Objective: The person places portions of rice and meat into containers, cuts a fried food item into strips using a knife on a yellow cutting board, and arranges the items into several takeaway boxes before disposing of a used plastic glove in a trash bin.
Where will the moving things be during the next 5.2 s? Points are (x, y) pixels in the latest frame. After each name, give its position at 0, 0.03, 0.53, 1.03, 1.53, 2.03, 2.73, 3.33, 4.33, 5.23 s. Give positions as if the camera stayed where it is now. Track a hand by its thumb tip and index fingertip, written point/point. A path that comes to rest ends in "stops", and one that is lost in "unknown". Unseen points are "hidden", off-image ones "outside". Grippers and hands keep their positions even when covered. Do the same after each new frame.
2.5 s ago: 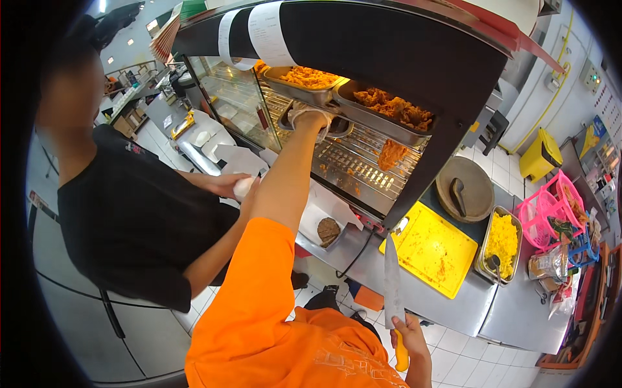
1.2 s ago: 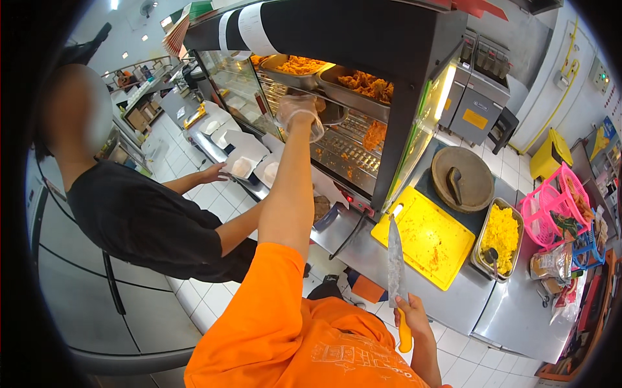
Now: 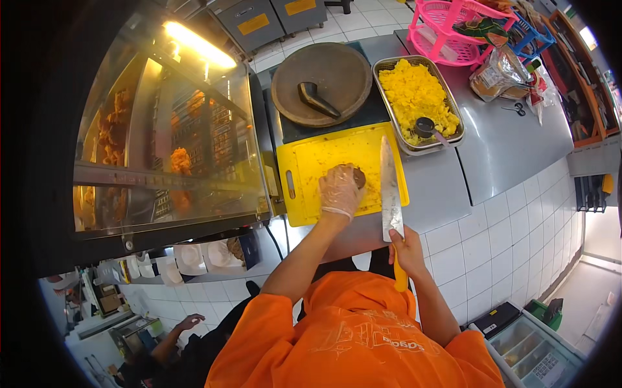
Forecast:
yellow-handled knife: (393, 213) (392, 212) (392, 204) (389, 193) (365, 197) (366, 193) (363, 196) (359, 265) (311, 299) (248, 295)
brown meat patty: (355, 178) (353, 176) (346, 174) (351, 172) (351, 172) (351, 172) (351, 172) (351, 178) (252, 251) (217, 255)
left hand: (365, 187)/(351, 166) (364, 187)/(350, 166) (348, 187)/(336, 163) (355, 178)/(337, 159) (367, 154)/(362, 132) (365, 149)/(359, 132) (329, 159)/(325, 133) (351, 189)/(357, 164) (277, 253)/(262, 237) (166, 232)/(151, 226)
right hand: (395, 229)/(392, 235) (394, 229)/(392, 235) (399, 220)/(398, 226) (402, 212)/(405, 210) (379, 211)/(380, 206) (383, 206)/(384, 201) (379, 214)/(383, 212) (360, 280)/(359, 290) (314, 304)/(320, 310) (253, 310)/(256, 313)

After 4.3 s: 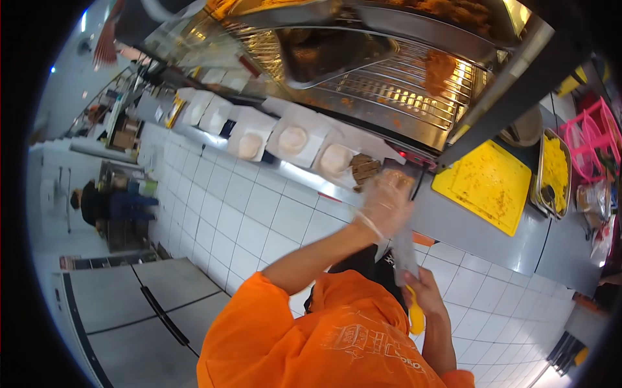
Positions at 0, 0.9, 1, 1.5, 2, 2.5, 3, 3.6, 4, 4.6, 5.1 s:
yellow-handled knife: (406, 264) (346, 221) (344, 222) (363, 227) (375, 238) (365, 236) (372, 230) (360, 227) (362, 226) (366, 222) (366, 219)
brown meat patty: (395, 182) (341, 159) (334, 157) (312, 148) stops
brown meat patty: hidden hidden hidden hidden hidden hidden (345, 49) (338, 69) (354, 76) (361, 84) (373, 82)
shallow dark metal tray: (330, 55) (330, 55) (330, 55) (348, 71) (353, 68) (359, 67) (356, 86) (359, 77) (358, 71) stops
left hand: (413, 202)/(412, 177) (352, 91)/(342, 70) (360, 94)/(359, 83) (340, 67)/(318, 43) (316, 49)/(312, 47) (358, 43)/(342, 24) (353, 65)/(340, 21) (356, 48)/(323, 39) (331, 52)/(315, 51) (370, 92)/(337, 78) (377, 104)/(379, 63)
right hand: (407, 271)/(405, 279) (342, 239)/(338, 245) (341, 241)/(337, 247) (362, 248)/(359, 254) (375, 258)/(372, 263) (365, 256)/(365, 262) (371, 246)/(371, 249) (360, 240)/(357, 241) (363, 233)/(358, 234) (365, 224)/(364, 223) (369, 221)/(364, 220)

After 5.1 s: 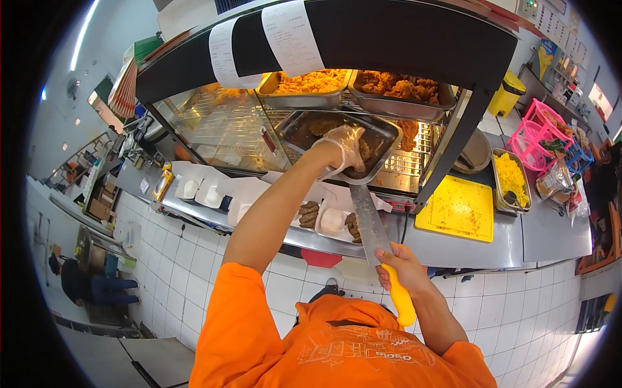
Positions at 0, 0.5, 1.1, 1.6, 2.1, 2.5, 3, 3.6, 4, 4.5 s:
yellow-handled knife: (377, 250) (384, 246) (376, 247) (463, 293) (478, 242) (473, 230) (463, 232) (468, 225) (459, 230) (485, 250)
brown meat patty: (359, 148) (358, 134) (324, 179) (468, 211) (472, 206) (487, 195) (487, 195) (487, 195) (487, 195) (474, 206)
left hand: (365, 165)/(361, 133) (356, 160)/(353, 139) (334, 191)/(349, 173) (465, 226)/(468, 207) (458, 220)/(456, 201) (470, 211)/(466, 194) (480, 207)/(480, 190) (482, 196)/(482, 182) (469, 202)/(468, 187) (455, 213)/(471, 209)
right hand: (380, 250)/(375, 252) (384, 248)/(381, 249) (376, 250)/(374, 255) (460, 306)/(455, 310) (482, 256)/(483, 257) (482, 251)/(482, 251) (470, 245)/(471, 244) (477, 238)/(477, 236) (466, 242)/(467, 241) (488, 263)/(487, 269)

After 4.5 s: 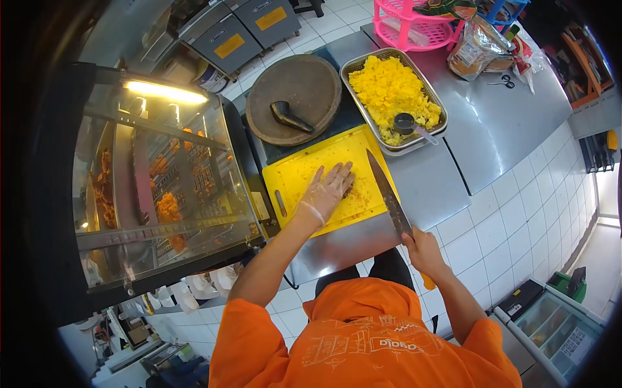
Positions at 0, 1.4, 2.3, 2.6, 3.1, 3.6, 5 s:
yellow-handled knife: (398, 215) (309, 310) (329, 281) (370, 213) (353, 181) (350, 183) hidden
brown meat patty: (344, 183) (249, 288) (195, 292) stops
shallow dark metal tray: (150, 259) (150, 259) (150, 259) (150, 259) (150, 259) (144, 253) (138, 246)
sliding glass door: (126, 292) (126, 292) (126, 292) (126, 292) (126, 292) (126, 292) (140, 257)
left hand: (334, 192)/(354, 173) (267, 281)/(241, 277) (191, 299)/(192, 297) (217, 296)/(222, 289) (182, 286)/(169, 289) (163, 237)/(158, 243) (147, 328)/(144, 315)
right hand: (408, 234)/(412, 238) (315, 312)/(326, 314) (347, 299)/(352, 299) (391, 231)/(398, 229) (380, 191)/(387, 179) (377, 190)/(382, 175) (199, 272)/(185, 261)

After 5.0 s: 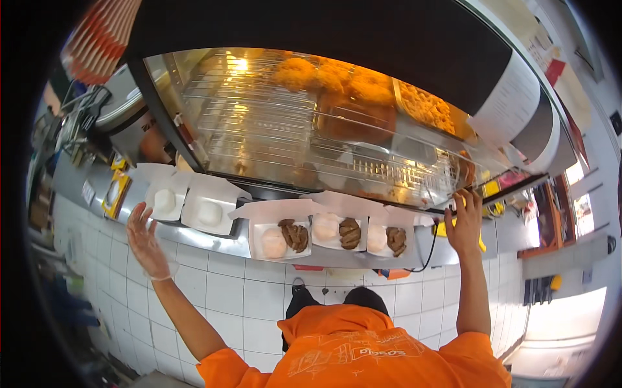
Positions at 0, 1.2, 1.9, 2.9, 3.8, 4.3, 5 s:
breaded fried chicken fillet: hidden hidden hidden hidden (280, 55) (257, 48) (237, 52)
sliding glass door: (398, 145) (458, 176) stops
sliding glass door: (243, 118) (289, 121) (424, 156) (416, 158) (409, 152) (413, 162) (414, 157)
left hand: (130, 227)/(140, 203) (140, 263)/(144, 243) (312, 56)/(308, 34) (359, 29)/(350, 6) (279, 52)/(271, 28) (265, 53)/(253, 41) (255, 30)/(249, 41)
right hand: (453, 210)/(459, 194) (225, 146)/(219, 131) (339, 184)/(349, 163) (333, 181)/(342, 159) (340, 180)/(345, 159) (331, 178)/(332, 159) (324, 175)/(328, 161)

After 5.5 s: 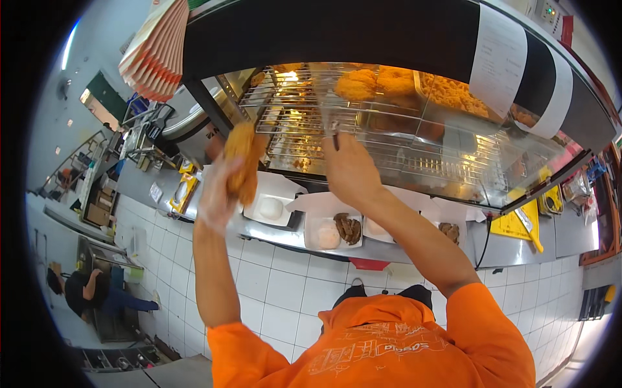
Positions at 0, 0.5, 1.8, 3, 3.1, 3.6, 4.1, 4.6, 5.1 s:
yellow-handled knife: (527, 225) (527, 225) (552, 214) (550, 218) (551, 219) (555, 217) (553, 217) (543, 223) (536, 223)
breaded fried chicken fillet: (244, 160) (196, 250) (502, 210) (505, 226) (505, 226) (511, 225) (513, 225) (526, 222) (526, 222)
sliding glass door: (403, 136) (303, 119) hidden hidden hidden hidden hidden hidden hidden
left hand: (241, 158)/(248, 144) (190, 248)/(198, 231) (508, 220)/(502, 200) (496, 239)/(489, 223) (493, 240)/(487, 225) (518, 236)/(514, 222) (516, 230)/(510, 223) (526, 205)/(521, 195) (512, 209)/(507, 192)
right hand: (339, 163)/(333, 146) (245, 164)/(244, 153) (532, 251)/(535, 243) (532, 255)/(533, 252) (533, 257)/(534, 254) (535, 254)/(535, 250) (533, 253)/(535, 247) (527, 247)/(526, 244) (522, 247)/(520, 245)

